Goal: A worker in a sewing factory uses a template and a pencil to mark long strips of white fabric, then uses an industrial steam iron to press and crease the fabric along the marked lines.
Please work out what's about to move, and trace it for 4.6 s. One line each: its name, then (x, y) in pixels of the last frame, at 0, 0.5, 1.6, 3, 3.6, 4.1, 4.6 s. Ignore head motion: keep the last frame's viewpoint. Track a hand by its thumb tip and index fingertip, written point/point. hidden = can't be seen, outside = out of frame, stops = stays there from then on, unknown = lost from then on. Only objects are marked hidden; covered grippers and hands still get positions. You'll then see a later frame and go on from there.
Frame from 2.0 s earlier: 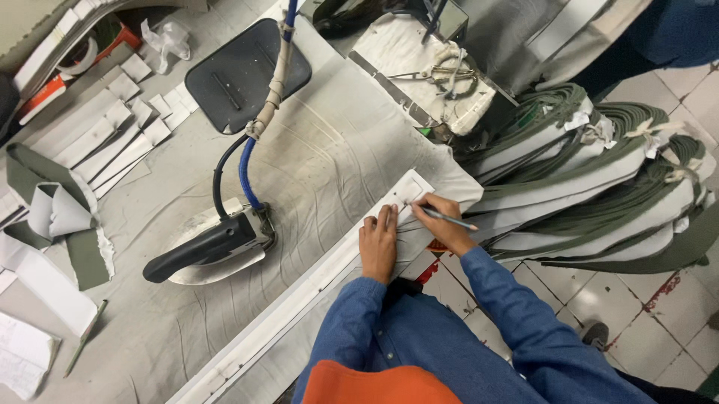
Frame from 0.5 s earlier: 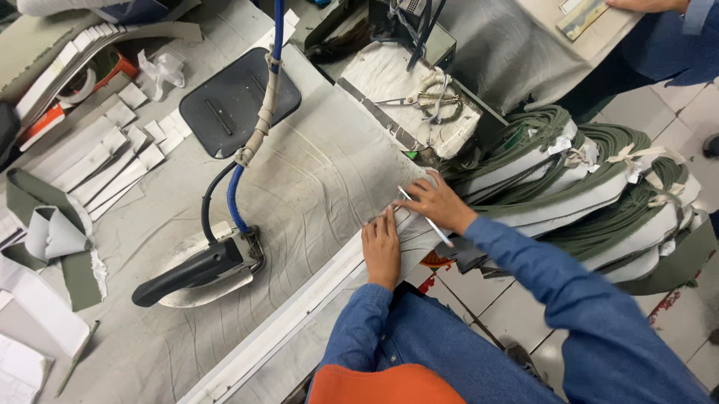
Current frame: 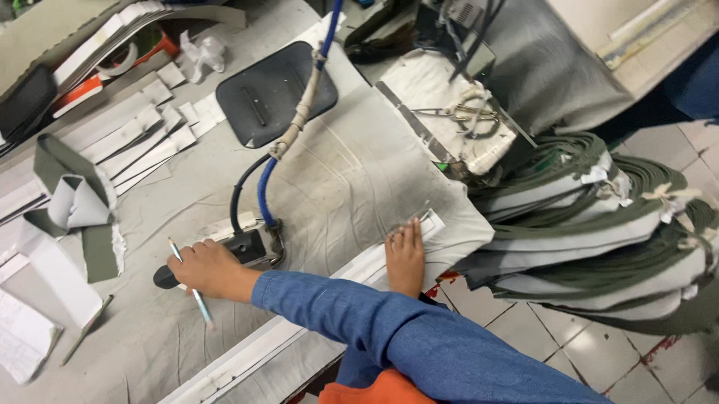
steam iron with black handle: (222, 256) (360, 195) (412, 212) (230, 348) outside outside outside
light blue pencil: (192, 285) (344, 224) (415, 228) (206, 385) outside outside outside
left hand: (415, 246)/(418, 227) (417, 245)/(420, 239) (362, 287)/(357, 266) (204, 403)/(199, 388) outside outside outside
right hand: (171, 289)/(167, 258) (314, 228)/(331, 209) (395, 256)/(390, 227) outside/(204, 379) outside outside outside

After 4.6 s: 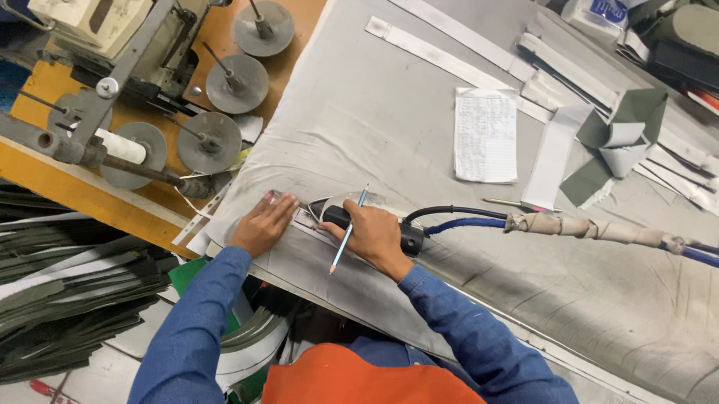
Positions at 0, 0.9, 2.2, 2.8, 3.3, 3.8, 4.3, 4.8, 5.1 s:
steam iron with black handle: (362, 224) (500, 270) (631, 300) stops
light blue pencil: (348, 230) (518, 277) (398, 283) (532, 357) (616, 403) outside outside outside (587, 371)
long white notched template: (508, 327) (508, 327) (508, 327) (508, 327) (508, 327) (508, 327) (508, 327) (508, 327) (483, 335)
left hand: (288, 223)/(297, 208) (327, 264)/(338, 255) (356, 257)/(364, 257) (473, 321)/(487, 318) (553, 361)/(575, 358) (593, 384)/(613, 382) outside (652, 390)/(645, 382) (515, 356)/(471, 330)
right hand: (325, 233)/(351, 223) (497, 263)/(510, 262) (386, 287)/(383, 276) (519, 352)/(511, 339) (606, 396)/(599, 387) outside outside outside (583, 370)/(581, 366)

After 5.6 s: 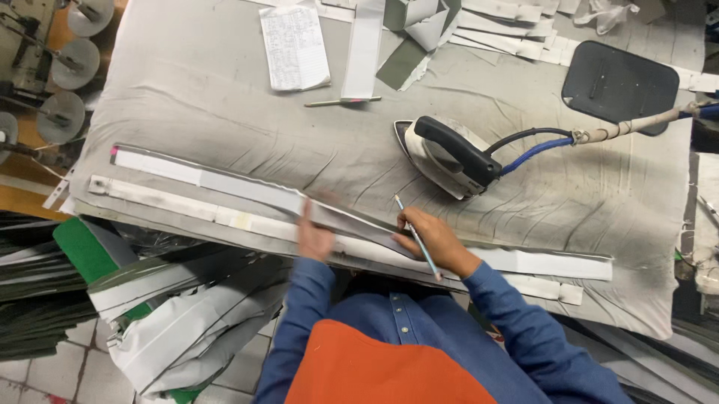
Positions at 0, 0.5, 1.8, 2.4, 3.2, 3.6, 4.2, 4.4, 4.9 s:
light blue pencil: (417, 237) (310, 248) (360, 268) (472, 298) (668, 305) (624, 287) (569, 257) (507, 241) (511, 263)
long white notched template: (326, 244) (326, 244) (326, 244) (326, 244) (326, 244) (326, 244) (326, 244) (331, 174) (378, 205)
white and olive fabric strip: (354, 227) (217, 281) hidden hidden hidden hidden hidden hidden hidden
white and olive fabric strip: hidden hidden (149, 363) (197, 259) (380, 226) (388, 225) (382, 218) (368, 218) (368, 218)
left hand: (310, 205)/(320, 200) (62, 307)/(29, 333) (151, 396)/(145, 402) (36, 253)/(20, 231) (256, 195)/(236, 192) (250, 196)/(230, 206) (135, 183)/(131, 166) (193, 168)/(173, 148) (279, 192)/(297, 181)
right hand: (397, 243)/(403, 233) (290, 261)/(294, 255) (338, 262)/(331, 257) (421, 330)/(420, 313) (639, 290)/(646, 299) (615, 278)/(624, 269) (569, 261)/(570, 240) (506, 242)/(497, 220) (514, 253)/(508, 238)

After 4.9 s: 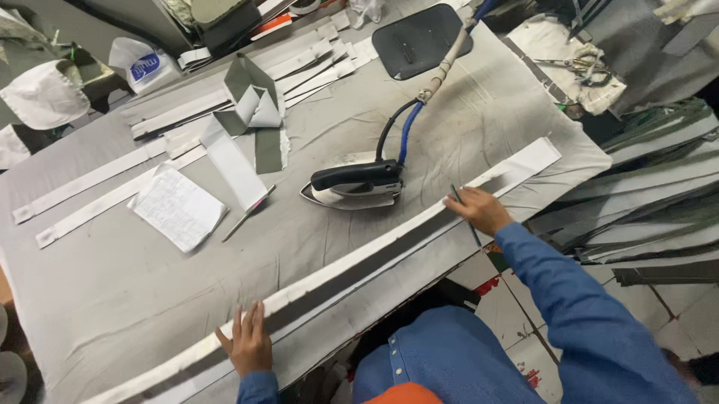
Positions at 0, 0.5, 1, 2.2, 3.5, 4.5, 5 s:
light blue pencil: (466, 217) (542, 174) (554, 160) (530, 186) (365, 276) (100, 388) (102, 398)
long white notched template: (343, 265) (346, 276) (351, 275) (347, 274) (348, 273) (352, 277) (352, 277)
left hand: (260, 330)/(266, 309) (315, 314)/(321, 295) (314, 310)/(322, 297) (331, 300)/(291, 308) outside (180, 388)/outside outside
right hand: (462, 207)/(447, 202) (530, 171)/(534, 161) (539, 159)/(542, 151) (528, 182)/(518, 168) (360, 282)/(347, 282) outside outside

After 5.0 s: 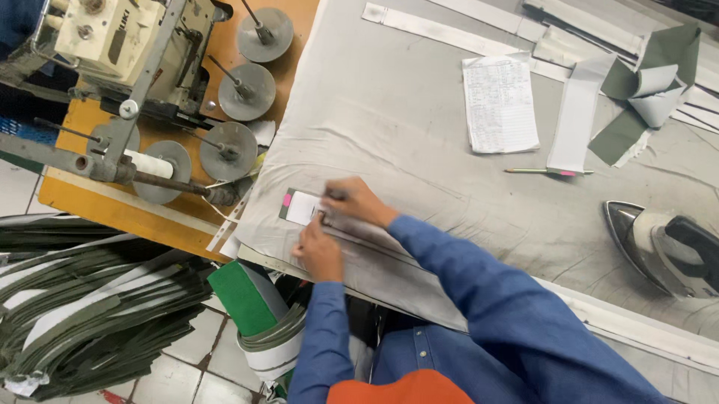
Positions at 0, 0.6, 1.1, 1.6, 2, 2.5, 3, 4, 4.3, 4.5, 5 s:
light blue pencil: (336, 195) (383, 245) (491, 296) (591, 356) (610, 368) outside outside outside outside outside outside
left hand: (323, 239)/(322, 221) (316, 241)/(325, 223) (432, 270)/(441, 255) (533, 314)/(546, 302) (538, 311)/(560, 306) (567, 327)/(582, 321) (675, 366)/(692, 361) outside outside outside outside
right hand: (323, 208)/(326, 205) (360, 245)/(360, 243) (461, 284)/(462, 283) (563, 326)/(563, 327) (585, 335)/(585, 336) (645, 369)/(646, 369) (715, 391)/(716, 393) outside outside outside outside

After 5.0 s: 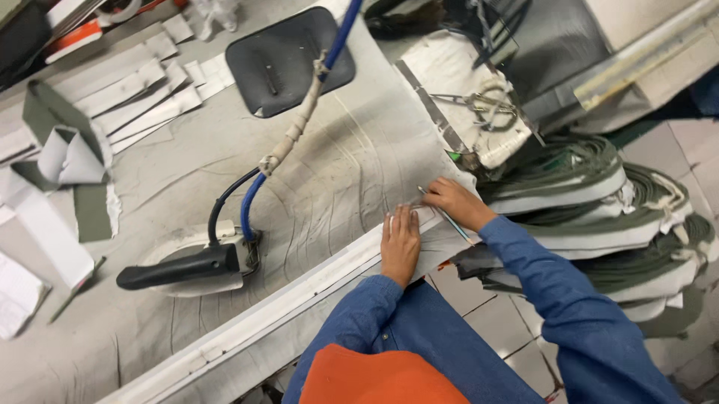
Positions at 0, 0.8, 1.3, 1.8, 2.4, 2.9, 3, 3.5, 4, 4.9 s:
steam iron with black handle: (189, 266) (246, 262) (451, 180) (434, 195) (390, 220) (313, 273) (295, 285) (213, 340) outside outside
light blue pencil: (446, 215) (214, 293) (459, 186) (443, 207) (392, 240) (304, 305) (282, 321) (182, 387) outside outside
white and olive fabric strip: (189, 370) (207, 366) stops
left hand: (413, 232)/(415, 219) (394, 225)/(396, 217) (413, 235)/(419, 224) (388, 255)/(385, 236) (349, 282)/(341, 264) (267, 341)/(262, 323) (252, 350)/(247, 333) (184, 393)/(180, 379) outside outside
right hand: (434, 205)/(426, 207) (200, 309)/(199, 282) (429, 208)/(431, 182) (419, 230)/(413, 203) (371, 265)/(372, 239) (284, 331)/(290, 302) (263, 347)/(270, 317) outside/(177, 381) outside outside

